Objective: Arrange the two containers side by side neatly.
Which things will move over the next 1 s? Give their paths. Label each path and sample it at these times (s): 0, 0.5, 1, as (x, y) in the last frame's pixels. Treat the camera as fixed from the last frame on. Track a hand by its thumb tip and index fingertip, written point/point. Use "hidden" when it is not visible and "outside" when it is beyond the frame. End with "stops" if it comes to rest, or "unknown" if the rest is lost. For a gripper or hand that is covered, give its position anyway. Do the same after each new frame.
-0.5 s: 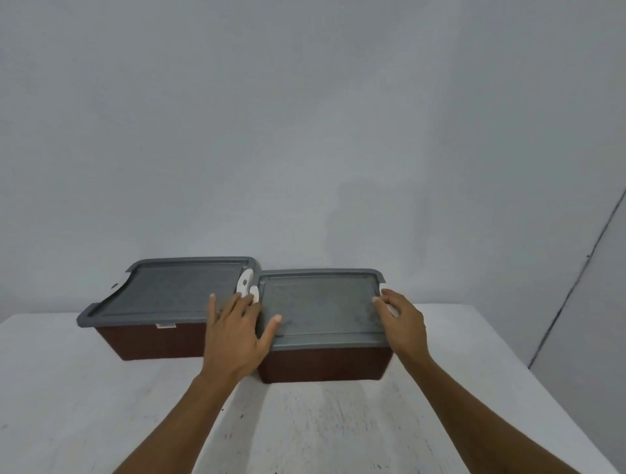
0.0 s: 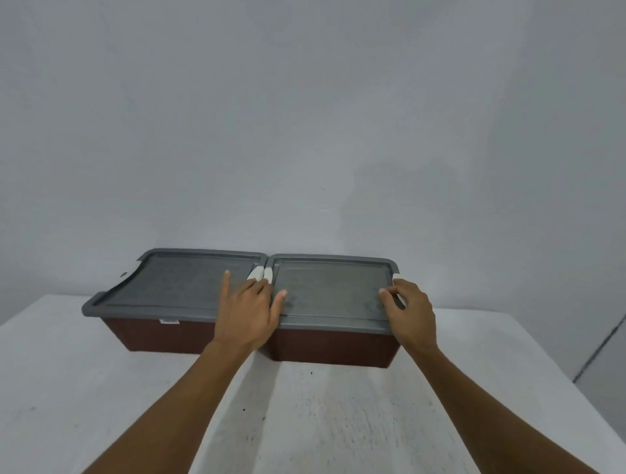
left hand: (281, 289)/(269, 300) (243, 307)/(242, 289) (221, 297)/(216, 293)
right hand: (383, 289)/(383, 296) (351, 297)/(354, 304) (271, 300)/(281, 296)

